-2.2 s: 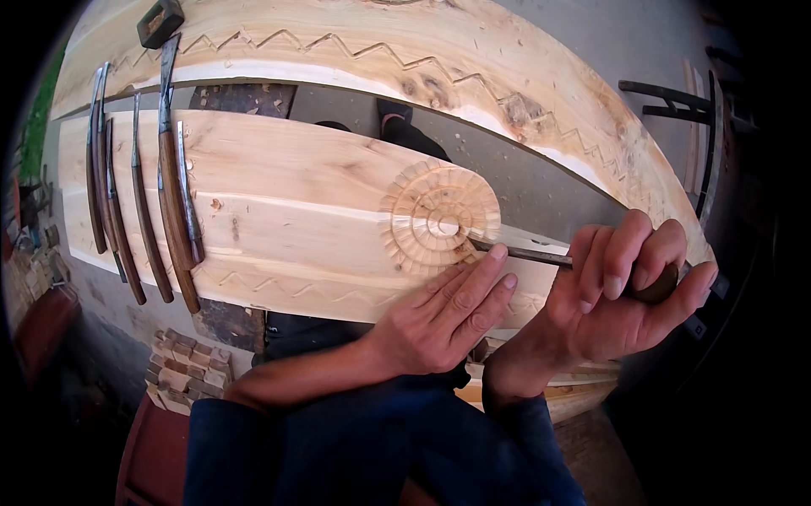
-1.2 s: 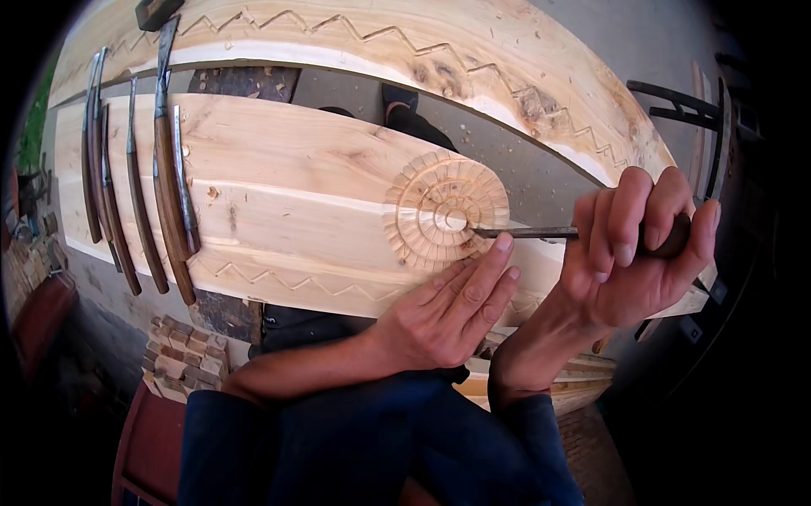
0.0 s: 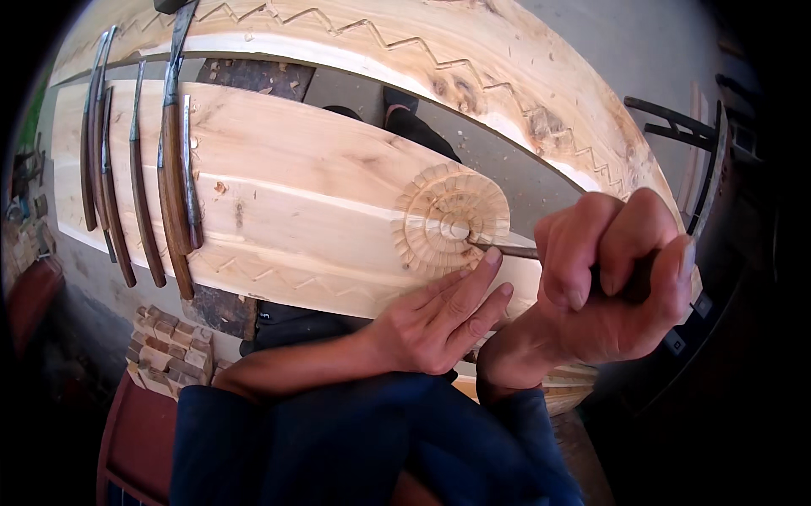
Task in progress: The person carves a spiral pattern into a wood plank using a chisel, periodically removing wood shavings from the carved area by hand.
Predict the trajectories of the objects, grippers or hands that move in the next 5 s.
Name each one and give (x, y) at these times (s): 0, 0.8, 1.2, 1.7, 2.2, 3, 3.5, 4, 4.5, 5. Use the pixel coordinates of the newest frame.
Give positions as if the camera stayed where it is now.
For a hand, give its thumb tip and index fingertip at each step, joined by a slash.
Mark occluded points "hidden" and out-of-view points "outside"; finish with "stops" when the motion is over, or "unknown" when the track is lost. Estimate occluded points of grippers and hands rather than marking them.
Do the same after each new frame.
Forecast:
wood-handled carving chisel with flared tip: (532, 253) (565, 243) (574, 246) (563, 244) (554, 241) (485, 329) (488, 329) (477, 321) (475, 319) (461, 340)
left hand: (480, 311)/(499, 282) (497, 302)/(517, 269) (495, 301)/(514, 271) (493, 300)/(513, 270) (495, 303)/(514, 270) (476, 312)/(487, 287) (466, 298)/(500, 282) (476, 300)/(492, 275) (468, 303)/(492, 271) (475, 318)/(495, 294)
right hand: (704, 247)/(617, 292) (726, 234)/(658, 270) (727, 244)/(658, 276) (722, 245)/(650, 279) (719, 227)/(644, 263) (462, 478)/(486, 422) (428, 470)/(457, 412) (405, 460)/(448, 406) (400, 439)/(438, 400) (370, 455)/(416, 419)

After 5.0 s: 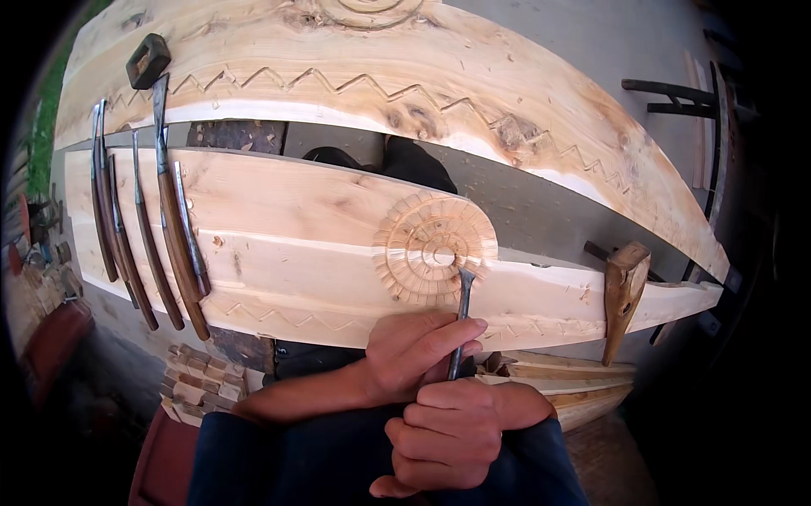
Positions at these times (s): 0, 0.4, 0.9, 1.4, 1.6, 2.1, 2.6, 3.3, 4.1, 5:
wood-handled carving chisel with flared tip: (455, 367) (472, 349) (487, 343) (466, 335) (467, 341) (476, 334) (472, 332) (496, 332) (510, 318) (554, 301)
left hand: (474, 342)/(485, 319) (476, 370)/(495, 344) (456, 321)/(489, 297) (455, 316)/(479, 296) (457, 325)/(477, 302) (467, 323)/(488, 295) (463, 319)/(485, 294) (474, 319)/(502, 291) (476, 317)/(508, 280) (486, 319)/(494, 325)
right hand: (369, 478)/(414, 444) (426, 460)/(468, 430) (470, 366)/(486, 336) (456, 353)/(465, 332) (454, 362)/(462, 341) (465, 351)/(475, 331) (461, 350)/(471, 330) (489, 349)/(500, 324) (515, 336)/(515, 311) (673, 403)/(531, 263)

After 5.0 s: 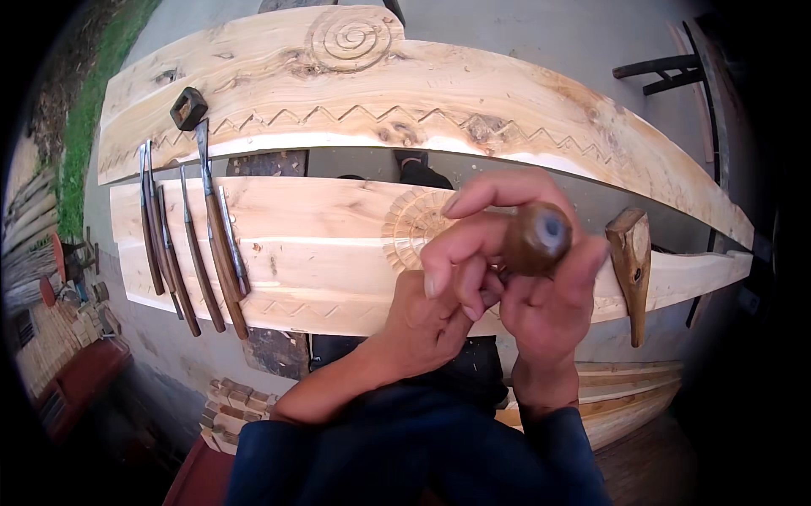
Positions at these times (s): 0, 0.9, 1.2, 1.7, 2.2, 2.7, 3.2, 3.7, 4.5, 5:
wood-handled carving chisel with flared tip: (522, 247) (393, 230) (397, 228) (398, 226) (401, 222) (398, 224) (398, 220) (391, 241) (368, 289) (562, 340)
left hand: (486, 293)/(493, 296) (322, 326)/(363, 201) (340, 309)/(379, 204) (335, 303)/(377, 203) (343, 273)/(383, 199) (339, 291)/(374, 199) (341, 265)/(378, 200) (350, 259)/(386, 209) (393, 322)/(410, 282) (433, 330)/(419, 309)
right hand: (613, 264)/(469, 201) (250, 262)/(240, 219) (258, 251)/(253, 210) (261, 242)/(259, 203) (273, 221)/(272, 187) (265, 231)/(264, 196) (264, 212)/(271, 177) (271, 243)/(260, 202) (264, 303)/(247, 259) (534, 375)/(562, 309)

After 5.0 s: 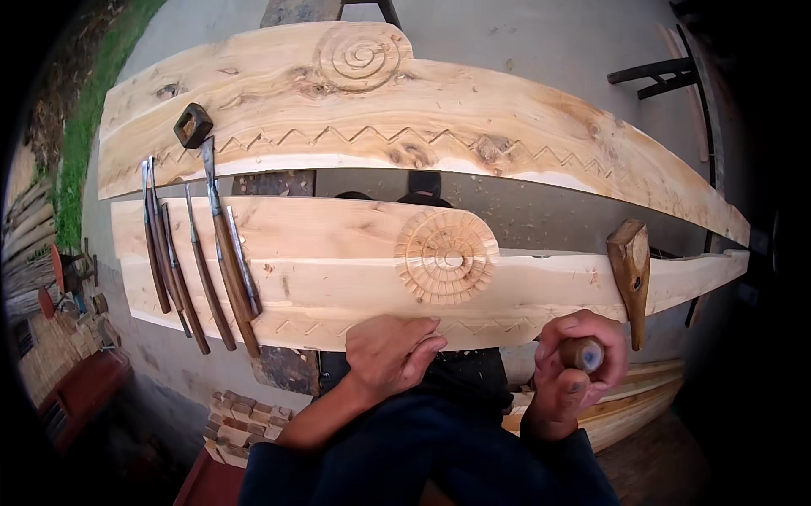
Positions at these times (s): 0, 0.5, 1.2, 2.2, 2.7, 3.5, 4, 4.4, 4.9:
wood-handled carving chisel with flared tip: (574, 353) (575, 320) (541, 281) (514, 250) (495, 249) (517, 261) (499, 250) (489, 264) (514, 268)
left hand: (446, 344)/(433, 324) (454, 361)/(439, 341) (521, 305)/(527, 266) (520, 279)/(501, 242) (513, 272)/(492, 227) (504, 278)/(502, 242) (504, 268)/(503, 238) (508, 288)/(502, 241) (509, 279)/(511, 245)
right hand: (550, 386)/(572, 323) (626, 373)/(619, 352) (711, 322)/(621, 308) (703, 210)/(574, 289) (644, 192)/(536, 300) (688, 235)/(567, 319) (645, 168)/(539, 305) (574, 282)/(506, 333) (645, 282)/(552, 334)

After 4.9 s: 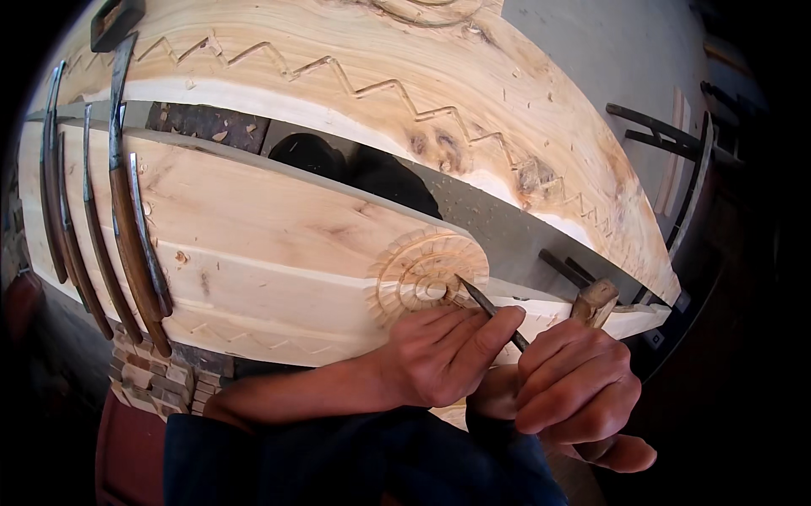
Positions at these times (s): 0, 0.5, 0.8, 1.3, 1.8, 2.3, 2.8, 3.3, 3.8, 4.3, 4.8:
wood-handled carving chisel with flared tip: (521, 343) (520, 364) (492, 393) (488, 439) hidden hidden hidden hidden hidden (392, 400) (364, 404)
left hand: (492, 325)/(514, 300) (501, 336)/(521, 313) (468, 361)/(488, 346) (383, 377)/(383, 374) (363, 315)/(360, 315) (366, 323)/(365, 325) (358, 313)/(356, 314) (359, 319)/(358, 322) (352, 318)/(354, 315) (376, 322)/(354, 317) (350, 305)/(363, 302)
right hand: (656, 453)/(545, 429) outside/(548, 451) outside/(524, 459) outside/(491, 402) unknown

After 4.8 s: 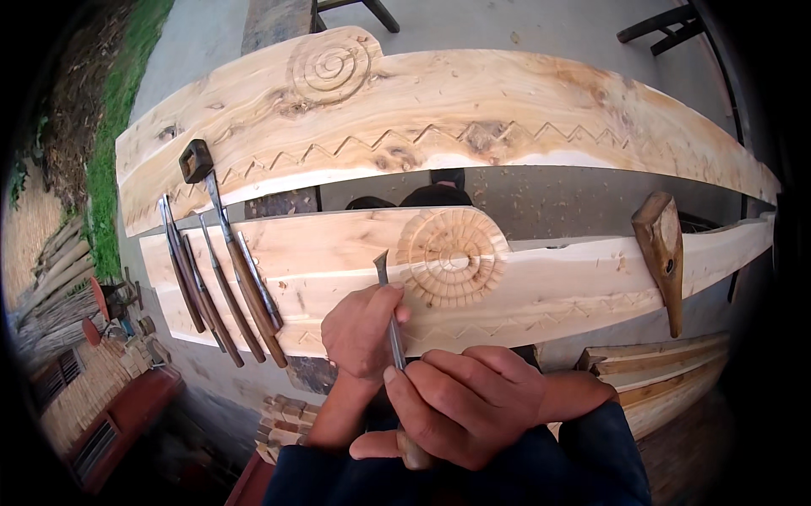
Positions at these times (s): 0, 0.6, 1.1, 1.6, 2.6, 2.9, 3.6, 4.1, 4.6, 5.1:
wood-handled carving chisel with flared tip: (399, 357) (373, 319) (386, 291) (392, 281) (393, 277) (394, 272) (386, 267) (392, 274) (391, 265) (388, 279)
left hand: (401, 293)/(393, 280) (409, 311)/(405, 269) (421, 273)/(418, 247) (418, 267)/(418, 249) unknown
right hand: (362, 440)/(394, 380) (274, 411)/(307, 384) (280, 380)/(308, 357) (284, 373)/(310, 348) (284, 360)/(311, 346) (285, 370)/(307, 348) (278, 343)/(291, 332) (286, 340)/(313, 327) (283, 323)/(309, 312) (286, 342)/(313, 334)

